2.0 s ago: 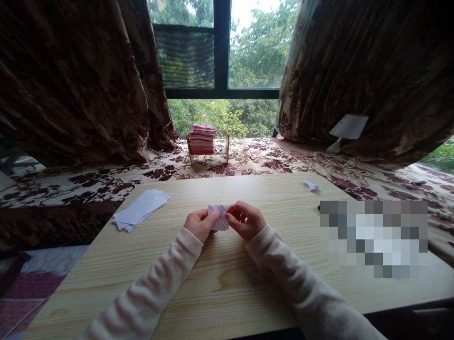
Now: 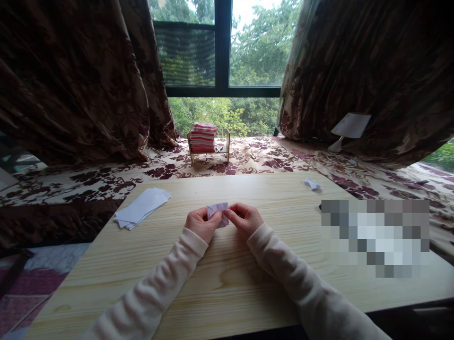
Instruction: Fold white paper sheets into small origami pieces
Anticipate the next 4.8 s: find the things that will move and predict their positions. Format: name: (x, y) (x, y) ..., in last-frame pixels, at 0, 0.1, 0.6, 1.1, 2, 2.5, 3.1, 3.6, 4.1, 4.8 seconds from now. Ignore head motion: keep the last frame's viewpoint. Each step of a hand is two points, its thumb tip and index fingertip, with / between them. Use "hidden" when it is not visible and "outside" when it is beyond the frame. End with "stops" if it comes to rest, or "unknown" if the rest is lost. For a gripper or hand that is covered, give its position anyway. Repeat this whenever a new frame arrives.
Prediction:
right hand: (224, 211)/(226, 216) (225, 212)/(227, 216) (231, 209)/(227, 205) (228, 218)/(221, 210) (224, 220)/(221, 213) (225, 216)/(222, 212) (228, 214)/(227, 215) stops

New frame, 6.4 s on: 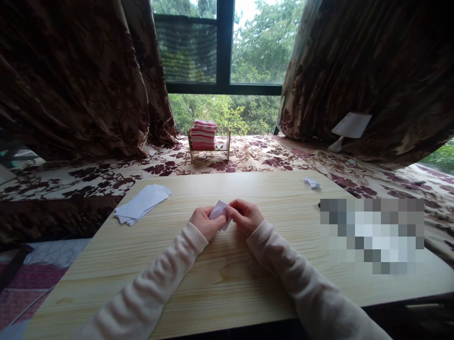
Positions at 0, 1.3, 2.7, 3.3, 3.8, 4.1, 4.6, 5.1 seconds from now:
left hand: (228, 216)/(227, 218) (225, 210)/(225, 210) (222, 205)/(222, 209) (219, 204)/(220, 208) (220, 206)/(222, 209) (219, 205)/(220, 212) (224, 207)/(225, 211) (222, 212)/(226, 213)
right hand: (226, 207)/(228, 213) (229, 203)/(229, 208) (228, 208)/(227, 207) (230, 213)/(223, 204) (226, 211)/(222, 211) (226, 212)/(223, 212) (227, 211)/(226, 214) (226, 211)/(227, 214)

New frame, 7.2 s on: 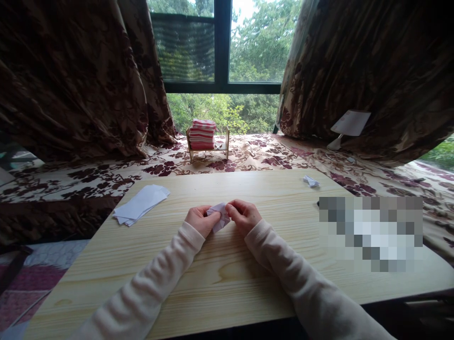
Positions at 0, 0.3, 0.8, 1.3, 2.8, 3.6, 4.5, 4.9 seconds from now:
right hand: (227, 207)/(226, 214) (225, 209)/(228, 211) (226, 210)/(222, 203) (229, 211)/(225, 209) (227, 211)/(220, 214) (226, 208)/(226, 211) (226, 204)/(231, 217) (225, 208)/(225, 213)

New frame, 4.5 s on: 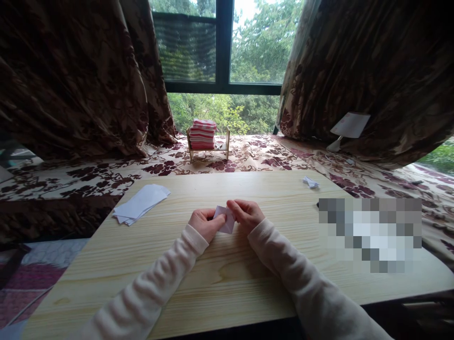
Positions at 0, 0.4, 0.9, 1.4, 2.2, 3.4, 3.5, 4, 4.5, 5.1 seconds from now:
small folded white paper square: (224, 219) (225, 219) (226, 218) (226, 218) (222, 213) (219, 212) stops
left hand: (228, 216)/(230, 221) (229, 215)/(231, 214) (225, 206)/(228, 214) (228, 211)/(226, 219) (225, 211)/(227, 211) (223, 209)/(224, 211) (223, 208)/(224, 211) (224, 207)/(222, 210) (219, 204)/(219, 207) (223, 204)/(223, 207)
right hand: (226, 204)/(231, 217) (225, 208)/(226, 213) (227, 206)/(230, 212) (228, 203)/(231, 215) (230, 210)/(228, 211) (228, 212)/(224, 214) (228, 212)/(223, 214) (227, 212)/(221, 213) (231, 208)/(228, 208) (225, 205)/(225, 211)

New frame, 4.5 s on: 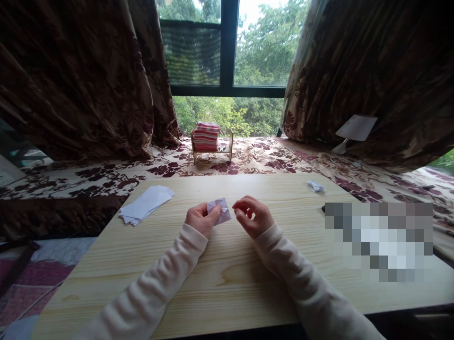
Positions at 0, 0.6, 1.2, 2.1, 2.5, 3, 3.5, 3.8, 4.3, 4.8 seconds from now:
right hand: (236, 210)/(232, 210) (229, 208)/(229, 213) (233, 217)/(227, 206) (230, 214)/(228, 213) (231, 214)/(228, 215) (232, 215)/(227, 216) (233, 216)/(225, 215) (233, 204)/(230, 211) (227, 212)/(230, 217) (231, 204)/(230, 208)

